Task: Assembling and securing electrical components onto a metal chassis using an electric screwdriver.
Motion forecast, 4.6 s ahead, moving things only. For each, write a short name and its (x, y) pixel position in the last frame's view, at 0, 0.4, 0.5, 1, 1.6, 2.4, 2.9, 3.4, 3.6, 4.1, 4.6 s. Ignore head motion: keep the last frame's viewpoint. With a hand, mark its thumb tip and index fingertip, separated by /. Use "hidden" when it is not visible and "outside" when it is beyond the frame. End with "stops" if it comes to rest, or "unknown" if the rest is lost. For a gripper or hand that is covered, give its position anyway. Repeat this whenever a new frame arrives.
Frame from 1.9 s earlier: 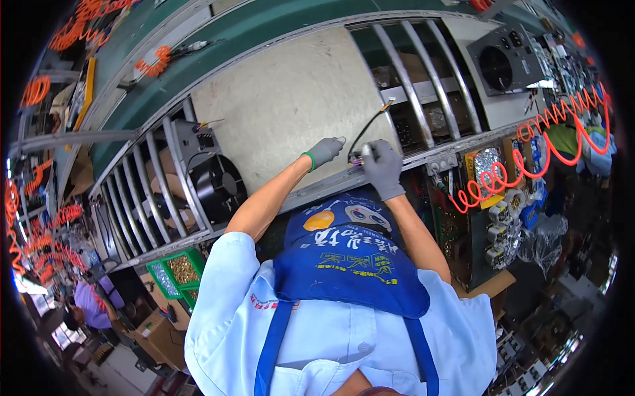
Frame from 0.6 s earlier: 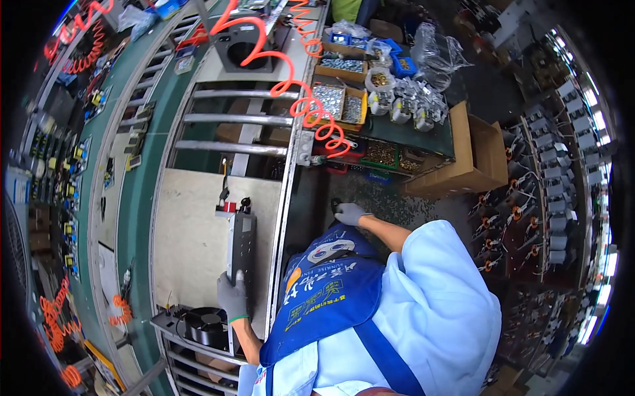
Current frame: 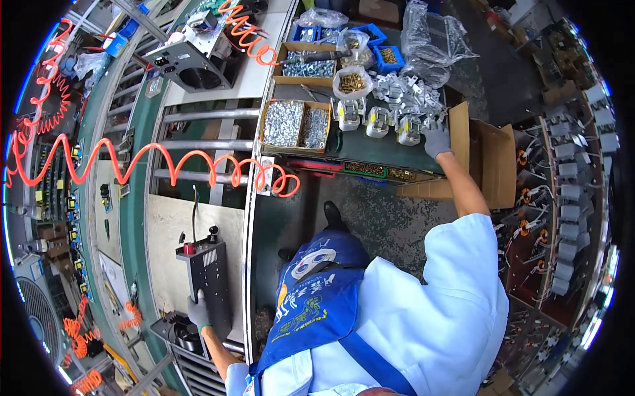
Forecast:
gray metal chassis with fan: (206, 295) (210, 294) (210, 296) (210, 300) (215, 299) (224, 307) (226, 308) (211, 297) stops
coil inductor with metal tabs: (409, 130) (410, 138) (409, 141) (382, 189) (144, 305) (191, 265) (186, 273) stops
left hand: (200, 291)/(195, 298) (199, 288)/(195, 294) (200, 289)/(195, 296) (209, 302)/(201, 304) (209, 297)/(202, 303) (217, 304)/(207, 307) (215, 304)/(206, 306) (230, 351)/(227, 356) (259, 366)/(258, 369) (290, 393)/(290, 394) (268, 384)/(266, 384)
right hand: (428, 139)/(426, 133) (424, 151)/(425, 144) (417, 156)/(421, 151) (395, 174)/(397, 173) (158, 274)/(158, 265) (190, 237)/(193, 238) (181, 244)/(179, 247) (181, 236)/(172, 231) (176, 235)/(168, 227) (152, 332)/(145, 327) (231, 392)/(231, 391)

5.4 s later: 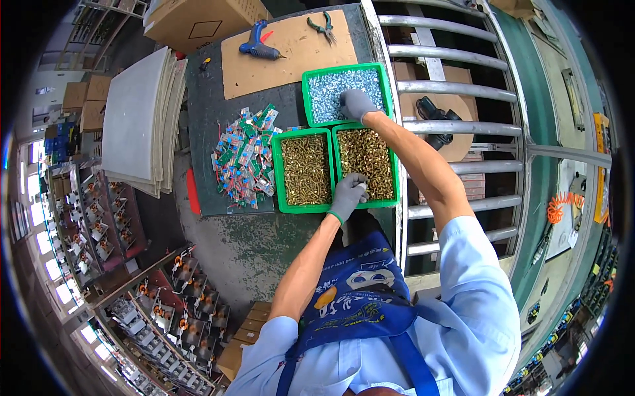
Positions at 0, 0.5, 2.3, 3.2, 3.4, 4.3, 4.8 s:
silver power screwdriver: (370, 383) (370, 383) (370, 383) (370, 383) (370, 383) (375, 370) (353, 355)
handful of brass screws: (362, 187) (361, 190) (356, 169) (381, 296) (379, 313) (399, 321) (400, 325)
handful of silver nuts: hidden hidden (387, 301) hidden hidden (403, 343) (403, 343)
left hand: (364, 184)/(365, 180) (361, 186)/(363, 182) (358, 167)/(363, 159) (392, 292)/(389, 294) (389, 312)/(386, 311) (396, 321)/(404, 318) (394, 314)/(400, 313)
right hand: (345, 106)/(344, 103) (344, 104)/(345, 105) (397, 292)/(395, 286) (397, 332)/(398, 329) (400, 326)/(401, 324) (368, 351)/(363, 352) (337, 344)/(336, 342)

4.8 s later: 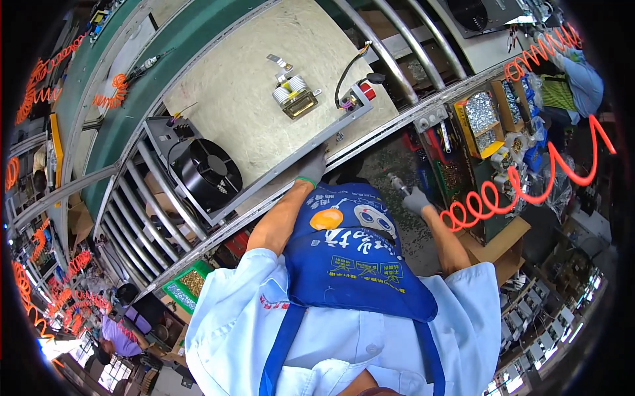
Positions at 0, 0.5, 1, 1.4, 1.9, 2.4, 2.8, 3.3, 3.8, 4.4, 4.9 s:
coil inductor with metal tabs: (294, 96) (294, 96) (294, 96) (294, 96) (294, 96) (294, 96) (294, 96) (298, 97) (322, 116) (327, 121) (327, 121)
silver power screwdriver: (403, 189) (404, 191) (405, 207) (403, 209) (398, 195) (377, 179) stops
left hand: (325, 155)/(323, 144) (324, 152)/(325, 147) (357, 143)/(363, 148) (369, 155)/(372, 158) (337, 135)/(333, 136) (337, 158)/(335, 150) (297, 120)/(300, 111) (295, 62)/(297, 63) (321, 91)/(321, 89) (322, 95)/(322, 94) (323, 96)/(322, 94)
right hand: (406, 202)/(412, 195) (406, 212)/(412, 201) (402, 223)/(408, 214) (402, 231)/(402, 216) (395, 216)/(400, 201) (377, 198)/(381, 184) (371, 194)/(378, 178) (372, 198)/(381, 182) (373, 198)/(382, 189) (378, 192)/(390, 182) (372, 192)/(381, 185)

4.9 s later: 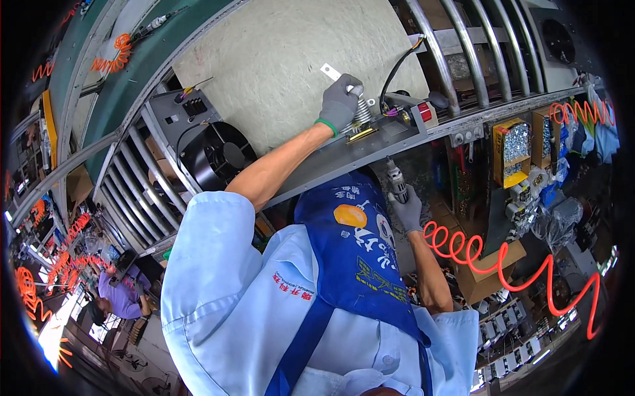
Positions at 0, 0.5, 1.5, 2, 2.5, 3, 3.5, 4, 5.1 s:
coil inductor with metal tabs: (358, 115) (359, 114) (348, 107) (348, 107) (347, 107) (348, 108) (346, 109) (342, 111) (351, 117)
left hand: (359, 88)/(358, 85) (358, 94)/(357, 90) (372, 125)/(371, 121) (373, 122)/(373, 120) (372, 122)/(370, 120) (374, 123)/(371, 121) (375, 123)/(368, 125) (372, 128)/(366, 128) (372, 88)/(358, 94)
right hand: (391, 195)/(400, 189) (389, 194)/(399, 189) (392, 192)/(405, 184) (389, 191)/(399, 184) (394, 179)/(407, 169) (390, 193)/(398, 190) (391, 195)/(400, 192) (384, 196)/(392, 194) (392, 197)/(401, 196)

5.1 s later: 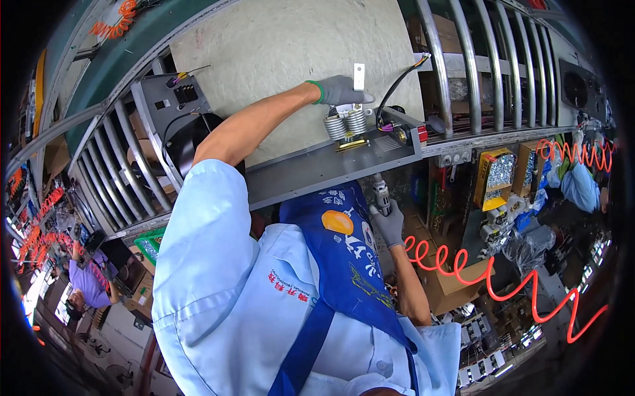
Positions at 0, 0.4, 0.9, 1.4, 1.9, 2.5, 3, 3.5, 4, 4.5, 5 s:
coil inductor with metal tabs: (345, 124) (351, 127) (360, 125) stops
silver power screwdriver: (382, 195) (385, 195) (385, 194) (384, 193) (381, 191) (390, 204) (387, 222) (392, 232) (389, 220) (380, 212) (370, 206)
left hand: (373, 99)/(356, 102) (381, 92)/(365, 95) (372, 89)/(352, 93) (373, 92)/(354, 99) (375, 90)/(356, 96) (336, 153)/(336, 150) (372, 165)/(373, 165) (378, 185)/(380, 185) (361, 150)/(357, 150) (348, 135)/(348, 132) (336, 190)/(341, 178)
right hand: (374, 208)/(383, 208) (376, 207)/(386, 207) (376, 206)/(384, 206) (376, 205)/(385, 205) (374, 205)/(383, 204) (381, 222)/(390, 219) (380, 238)/(388, 233) (387, 249)/(394, 242) (381, 238)/(389, 235) (374, 230)/(382, 226) (363, 225)/(372, 218)

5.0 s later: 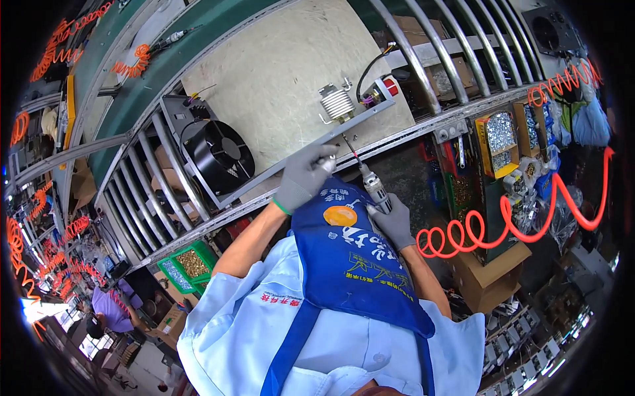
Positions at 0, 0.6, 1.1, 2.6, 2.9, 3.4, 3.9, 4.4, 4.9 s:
silver power screwdriver: (375, 189) (379, 195) (381, 196) (386, 207) (388, 210) (392, 206) (383, 194) (368, 183) (369, 185)
left hand: (330, 163)/(333, 152) (338, 132)/(339, 128) (341, 141)/(348, 136) (355, 152)/(359, 155) (359, 159)/(363, 161) (368, 146)/(364, 150) (347, 140)/(343, 139) (334, 171)/(338, 166) (329, 133)/(329, 136)
right hand: (371, 209)/(380, 202) (372, 210)/(384, 207) (375, 210)/(383, 209) (382, 226)/(391, 220) (386, 229)/(394, 223) (384, 223)/(392, 221) (378, 211)/(386, 207) (365, 200)/(374, 197) (365, 199)/(373, 194)

